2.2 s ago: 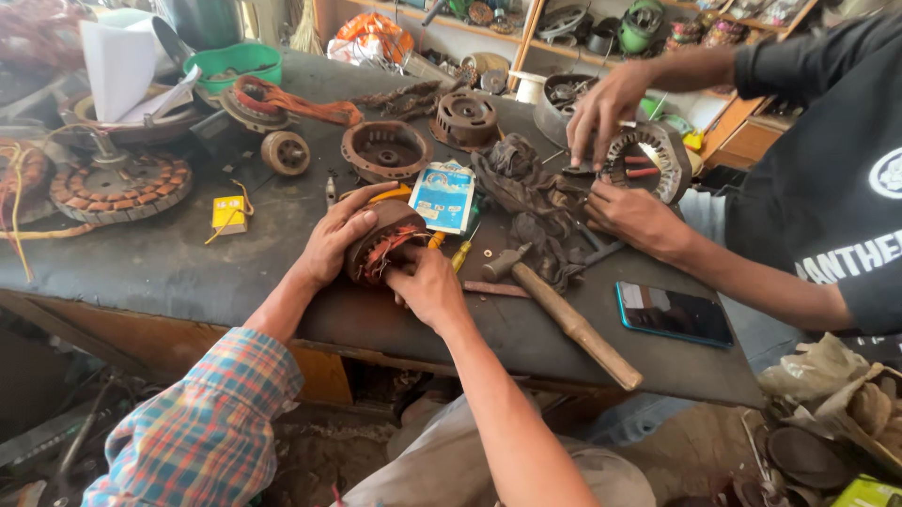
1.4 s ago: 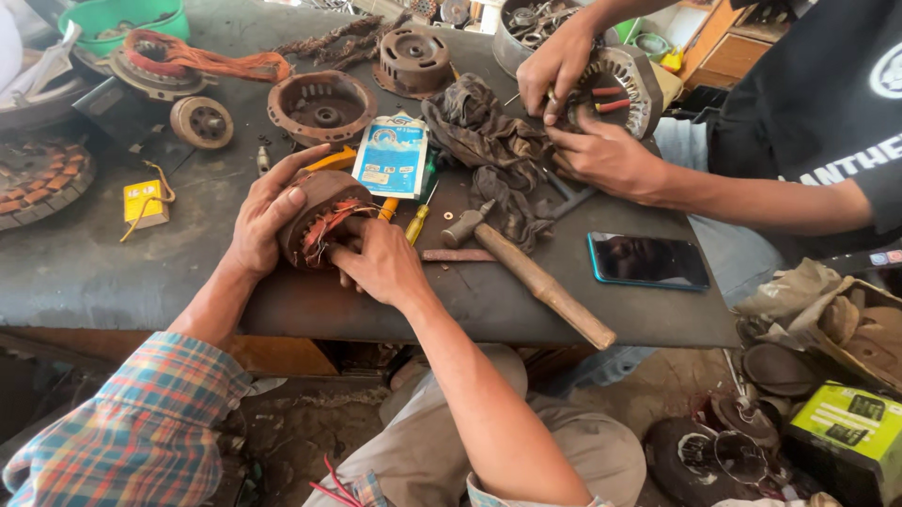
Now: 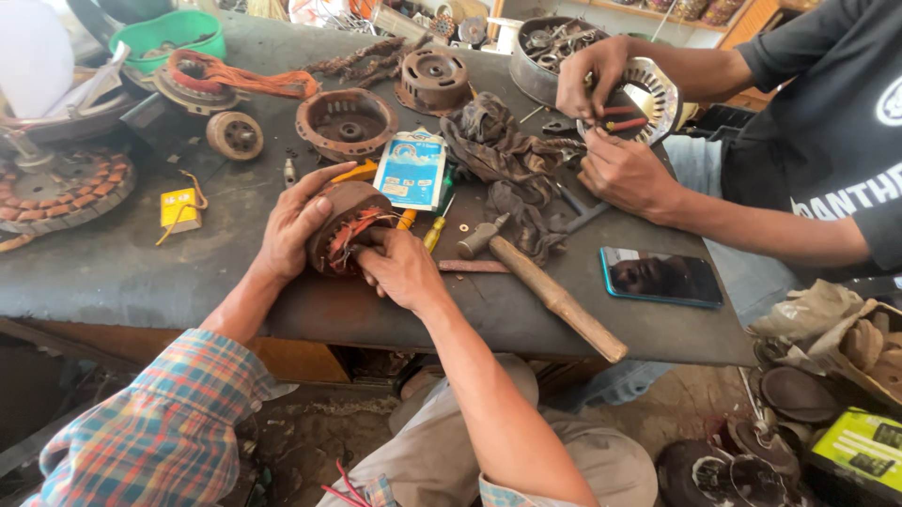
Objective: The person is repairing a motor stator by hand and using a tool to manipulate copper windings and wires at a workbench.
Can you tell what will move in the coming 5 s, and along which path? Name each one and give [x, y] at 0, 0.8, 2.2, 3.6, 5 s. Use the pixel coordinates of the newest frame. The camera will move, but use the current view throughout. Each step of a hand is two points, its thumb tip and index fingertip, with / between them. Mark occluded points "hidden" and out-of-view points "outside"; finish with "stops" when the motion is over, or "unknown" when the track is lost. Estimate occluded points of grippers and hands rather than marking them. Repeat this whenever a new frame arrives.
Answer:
left hand: [327, 205]/[351, 167] [329, 202]/[348, 169] [328, 201]/[360, 183] [327, 201]/[359, 186] [313, 192]/[356, 183]
right hand: [360, 249]/[352, 257] [377, 240]/[368, 267] [359, 274]/[357, 261] [376, 270]/[382, 259] [372, 274]/[375, 247]

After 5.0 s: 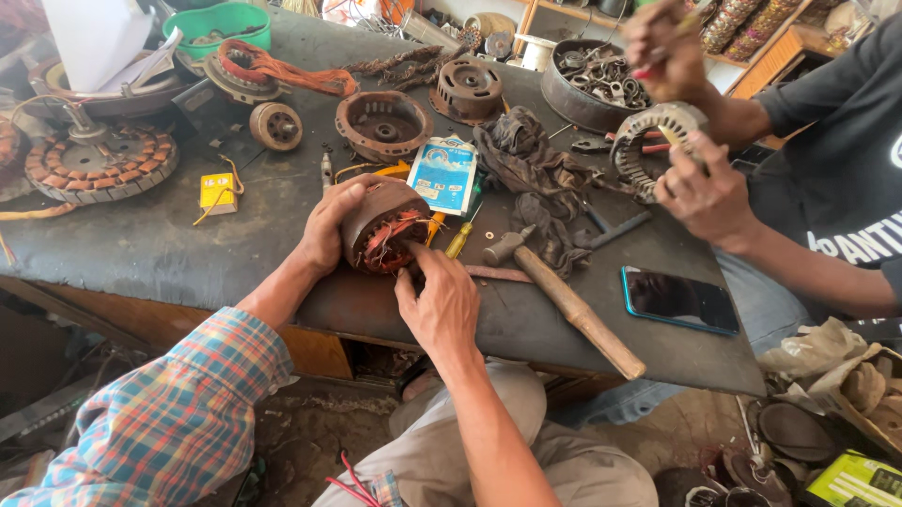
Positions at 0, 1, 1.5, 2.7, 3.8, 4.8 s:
left hand: [358, 187]/[396, 182] [354, 184]/[357, 141] [399, 249]/[332, 168] [357, 238]/[332, 182] [363, 243]/[329, 181] [361, 244]/[332, 179]
right hand: [403, 271]/[409, 246] [443, 259]/[438, 239] [457, 264]/[451, 240] [421, 286]/[415, 274] [373, 263]/[378, 237] [381, 246]/[384, 236]

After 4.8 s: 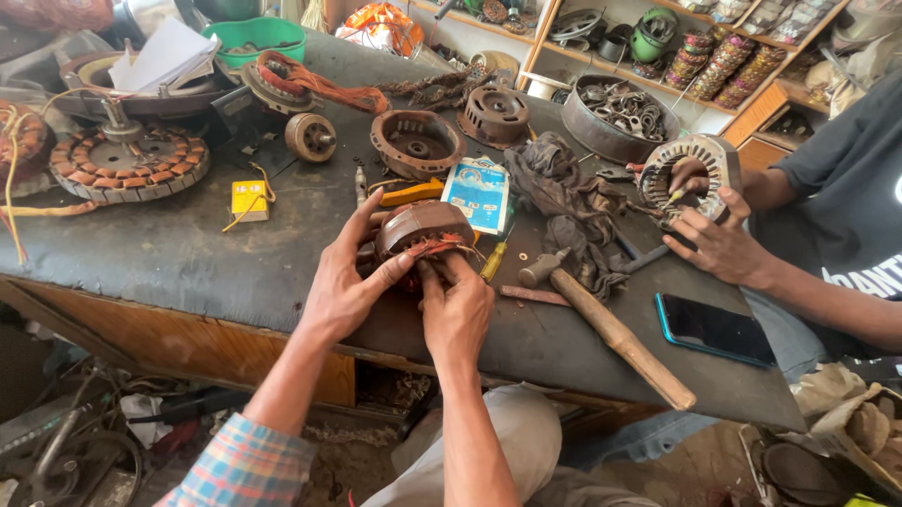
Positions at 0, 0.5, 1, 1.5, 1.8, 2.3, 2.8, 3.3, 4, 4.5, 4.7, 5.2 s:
left hand: [409, 258]/[379, 191] [414, 209]/[438, 194] [427, 207]/[456, 205] [422, 212]/[433, 181] [425, 212]/[431, 170] [435, 205]/[463, 188] [431, 207]/[448, 180] [429, 207]/[453, 177] [428, 206]/[456, 184] [430, 208]/[448, 172] stops
right hand: [425, 261]/[427, 252] [427, 262]/[429, 254] [427, 265]/[437, 253] [430, 269]/[443, 254] [429, 272]/[447, 252] [428, 270]/[450, 251] [434, 272]/[448, 252] [447, 312]/[451, 290] [445, 311]/[449, 292] [445, 300]/[440, 267] stops

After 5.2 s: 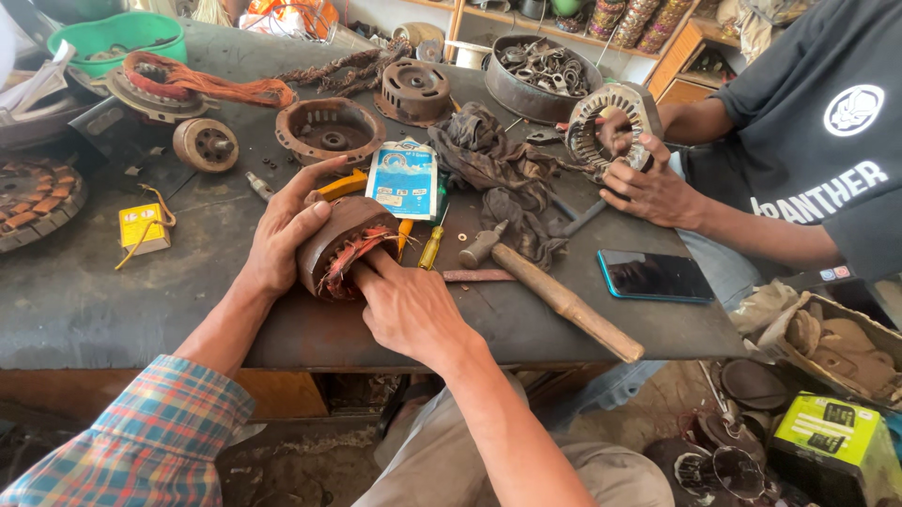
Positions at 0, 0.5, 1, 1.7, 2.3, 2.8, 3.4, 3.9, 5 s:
left hand: [326, 210]/[346, 160] [323, 207]/[344, 166] [322, 208]/[350, 177] [327, 205]/[364, 189] [333, 209]/[355, 182] [336, 213]/[363, 198] [330, 206]/[360, 197] [327, 208]/[360, 198] [323, 200]/[354, 170]
right hand: [371, 298]/[354, 269] [369, 300]/[354, 261] [353, 308]/[337, 261] [384, 292]/[377, 260] [395, 280]/[376, 249] [406, 279]/[377, 258] [403, 294]/[380, 262] [376, 282]/[359, 254] [383, 283]/[364, 240]

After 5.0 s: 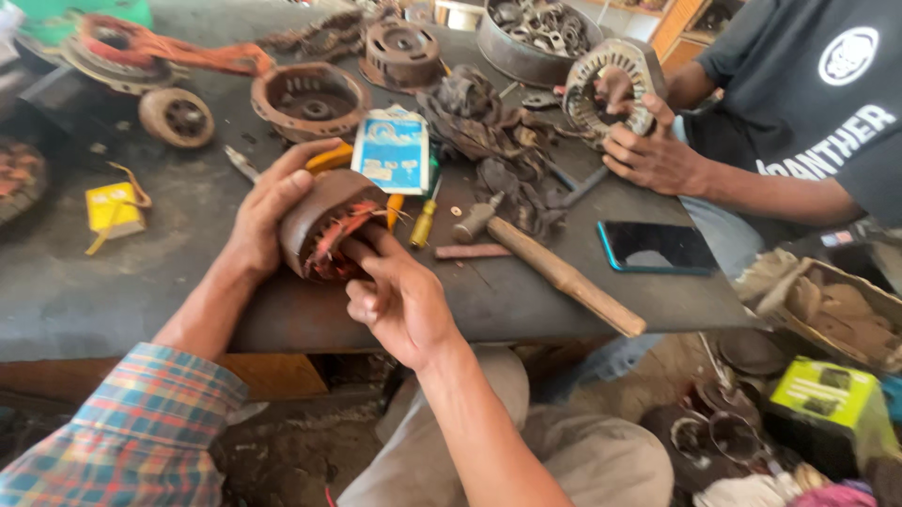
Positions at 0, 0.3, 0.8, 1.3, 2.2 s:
left hand: [303, 176]/[337, 144] [306, 180]/[348, 169] [308, 173]/[346, 179] [307, 179]/[345, 170] [323, 156]/[357, 179]
right hand: [373, 263]/[352, 219] [385, 273]/[383, 234] [369, 287]/[358, 271] [353, 283]/[353, 256] [405, 276]/[397, 244]

